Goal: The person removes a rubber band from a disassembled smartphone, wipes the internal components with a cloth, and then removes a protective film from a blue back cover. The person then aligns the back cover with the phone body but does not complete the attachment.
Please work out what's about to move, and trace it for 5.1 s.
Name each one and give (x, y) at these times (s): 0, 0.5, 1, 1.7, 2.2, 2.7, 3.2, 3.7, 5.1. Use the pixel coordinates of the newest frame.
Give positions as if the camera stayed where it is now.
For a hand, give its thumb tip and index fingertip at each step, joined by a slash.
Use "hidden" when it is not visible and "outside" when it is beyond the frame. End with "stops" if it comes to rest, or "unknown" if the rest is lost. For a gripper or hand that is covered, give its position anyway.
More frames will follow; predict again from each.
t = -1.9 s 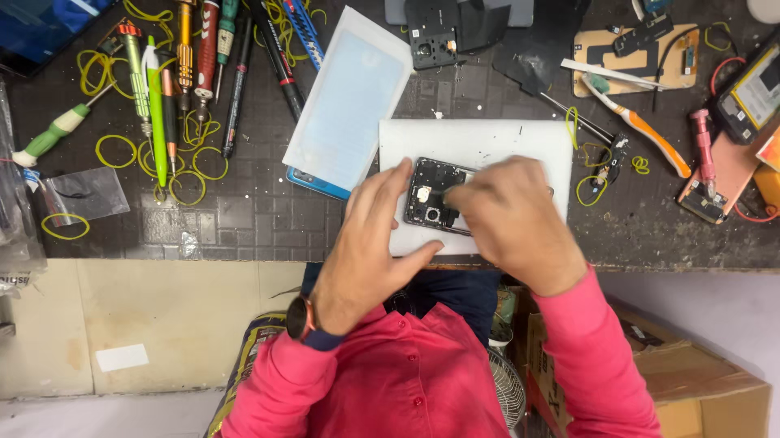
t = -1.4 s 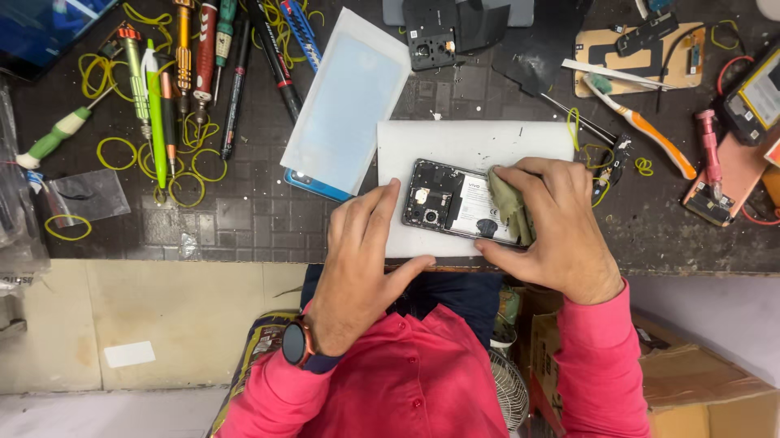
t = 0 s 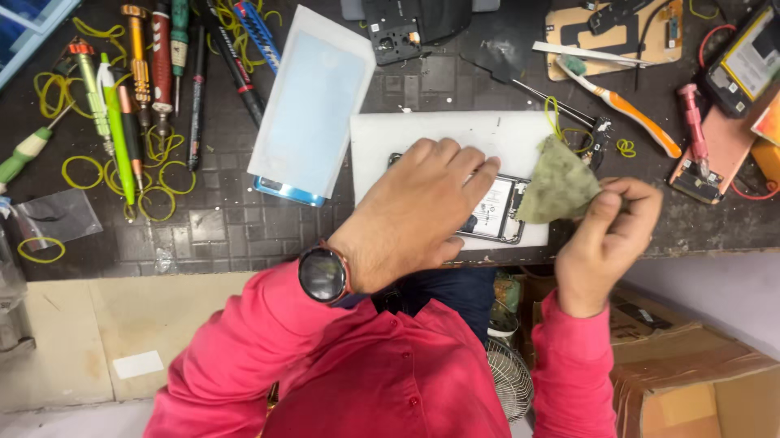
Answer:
green cleaning cloth: (558, 185) (549, 195) (572, 198) (415, 228) (407, 223) (410, 223) (413, 225) (413, 224) (419, 225)
left hand: (452, 240)/(489, 160) (467, 226)/(468, 166) (405, 228)/(376, 166) (354, 235)/(362, 216) stops
right hand: (608, 190)/(605, 194) (606, 195)/(599, 197) (625, 208)/(638, 209) (423, 234)/(404, 218) (416, 230)/(391, 220) (413, 230)/(389, 218) (417, 230)/(393, 219) (419, 230)/(393, 219) (422, 230)/(407, 217)

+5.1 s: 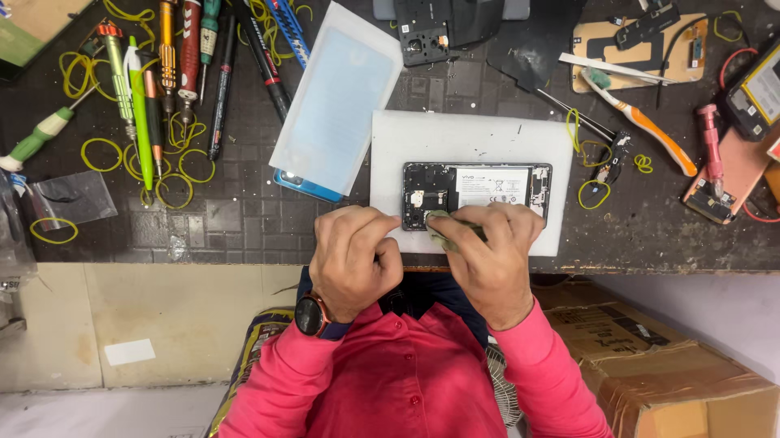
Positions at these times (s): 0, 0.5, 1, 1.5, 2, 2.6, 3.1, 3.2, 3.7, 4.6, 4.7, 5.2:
green cleaning cloth: (444, 225) (455, 221) (455, 221) (632, 121) (533, 62) stops
blue phone back cover: (333, 120) (333, 120) (333, 120) (333, 120) (339, 115) (342, 93) (313, 121) (308, 124) (172, 176) (407, 246) (407, 242) (397, 249)
translucent white protective sleeve: (336, 99) (336, 99) (336, 99) (336, 99) (344, 95) (351, 80) (322, 111) (318, 114) outside (258, 54) stops
left hand: (373, 229)/(392, 214) (374, 229)/(392, 214) (374, 228)/(391, 213) (385, 223)/(392, 211) (325, 194)/(259, 177) (303, 173)/(285, 172) (254, 162)/(231, 158) (238, 167)/(215, 163) (43, 220)/(4, 234) (316, 209)/(332, 180) (341, 215)/(363, 183) (412, 256)/(445, 206)
right hand: (445, 230)/(434, 217) (463, 227)/(451, 212) (461, 232)/(454, 215) (629, 112)/(647, 97) (535, 166)/(545, 154) (500, 166)/(503, 144) (372, 51)/(369, 12) (375, 50)/(377, 25) outside (490, 262)/(464, 237) (489, 271)/(469, 242) (460, 291)/(449, 260)

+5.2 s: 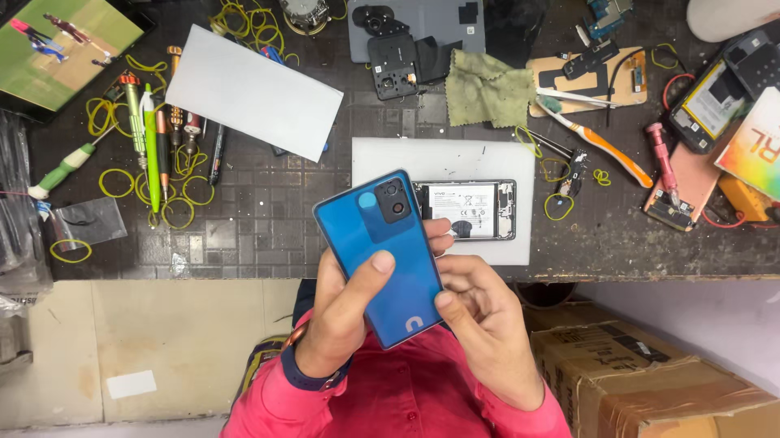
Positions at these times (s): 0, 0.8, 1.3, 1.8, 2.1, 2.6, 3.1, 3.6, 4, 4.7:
blue phone back cover: (381, 258) (290, 252) (335, 266) (382, 251) (421, 256) (473, 258) (494, 288) (485, 283) (462, 244) (455, 270)
left hand: (386, 254)/(418, 213) (215, 247)/(306, 193) (284, 266)/(316, 218) (363, 255)/(347, 219) (400, 267)/(389, 237) (447, 308)/(446, 284) (463, 331)/(467, 311) (462, 327)/(467, 313) (444, 299)/(446, 284) (445, 317)/(447, 300)
right hand: (439, 293)/(430, 266) (374, 352)/(387, 285) (388, 326)/(393, 301) (434, 307)/(459, 258) (443, 312)/(493, 243) (506, 299)/(528, 230) (521, 332)/(545, 264) (509, 326)/(531, 255) (492, 280)/(502, 210) (484, 318)/(507, 231)

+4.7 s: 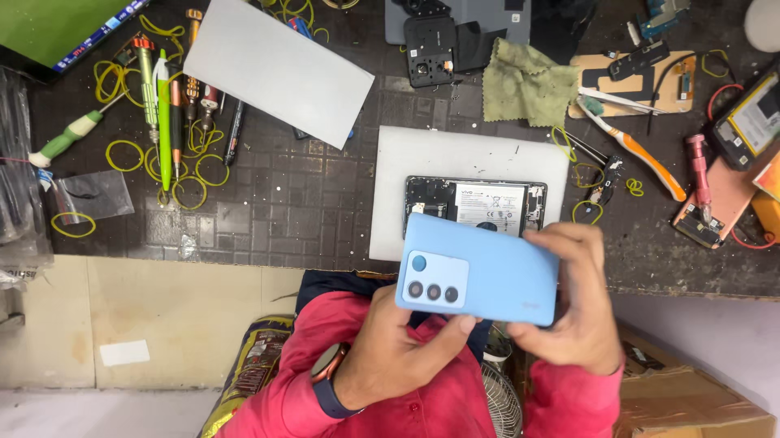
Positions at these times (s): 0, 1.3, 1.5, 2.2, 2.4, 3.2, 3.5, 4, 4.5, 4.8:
blue phone back cover: (478, 270) (417, 262) (409, 257) (417, 269) (421, 274) (407, 257) (407, 256) (411, 260) (402, 254) (403, 253)
left hand: (466, 320)/(469, 301) (333, 215)/(440, 197) (333, 215)/(437, 195) (356, 229)/(415, 203) (360, 228)/(422, 205) (337, 208)/(422, 177) (338, 207)/(422, 176) (346, 207)/(426, 181) (336, 202)/(416, 174) (336, 201)/(415, 171)
right hand: (505, 323)/(537, 235) (501, 318)/(424, 286) (493, 328)/(454, 282) (473, 314)/(473, 280) (475, 313)/(475, 285) (448, 338)/(431, 326) (443, 341)/(430, 324) (436, 346)/(429, 330) (429, 335)/(429, 321) (431, 334)/(430, 321)

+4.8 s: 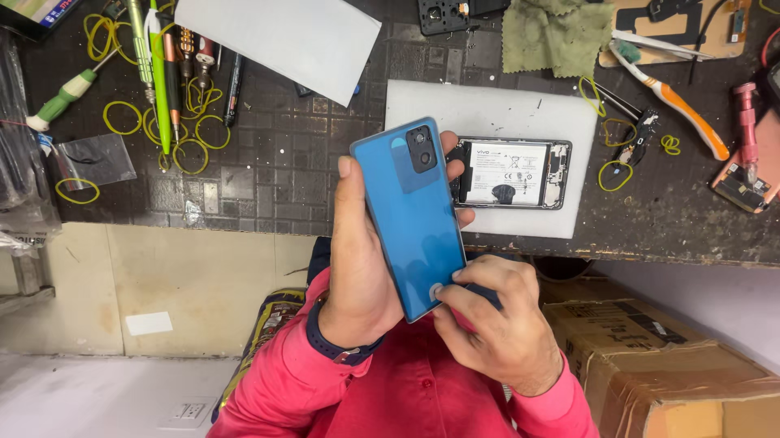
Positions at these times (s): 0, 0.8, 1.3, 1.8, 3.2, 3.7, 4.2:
left hand: (338, 160)/(425, 128) (338, 159)/(425, 131) (346, 162)/(428, 136) (350, 164)/(431, 138) (343, 166)/(436, 141) (346, 165)/(443, 144) (338, 164)/(430, 136)
right hand: (441, 305)/(441, 291) (439, 305)/(437, 289) (436, 308)/(437, 292) (439, 314)/(440, 300) (433, 327)/(434, 313) (436, 310)/(439, 302) (426, 325)/(421, 310)

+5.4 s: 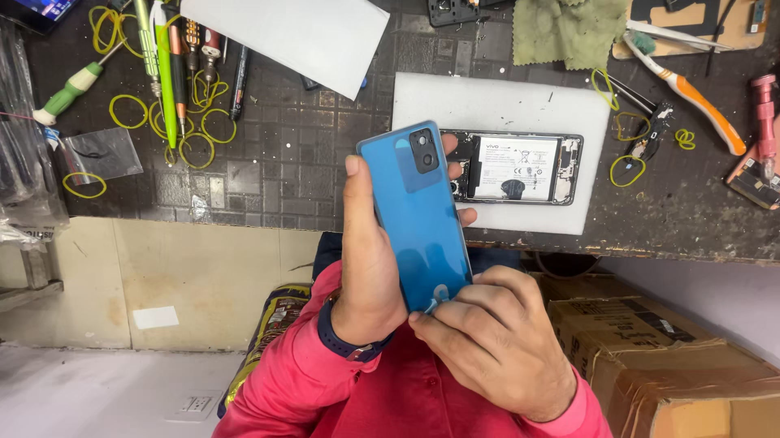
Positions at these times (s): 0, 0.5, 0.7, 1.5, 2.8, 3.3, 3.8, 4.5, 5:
blue phone back cover: (416, 219) (415, 218) (415, 218) (395, 226) (410, 238) (408, 234) (435, 245) (510, 246) (449, 243)
left hand: (343, 159)/(428, 132) (344, 156)/(429, 132) (345, 156)/(430, 132) (289, 203)/(388, 134) (345, 248)/(418, 166) (344, 242)/(419, 161) (376, 195)/(475, 171) (461, 278)/(461, 253) (415, 246)/(414, 184)
right hand: (420, 327)/(417, 316) (423, 325)/(427, 308) (428, 322)/(429, 306) (428, 328)/(501, 306) (464, 302)/(489, 260) (467, 298)/(496, 260) (486, 293)/(509, 257) (568, 261)/(615, 208) (499, 290)/(526, 252)

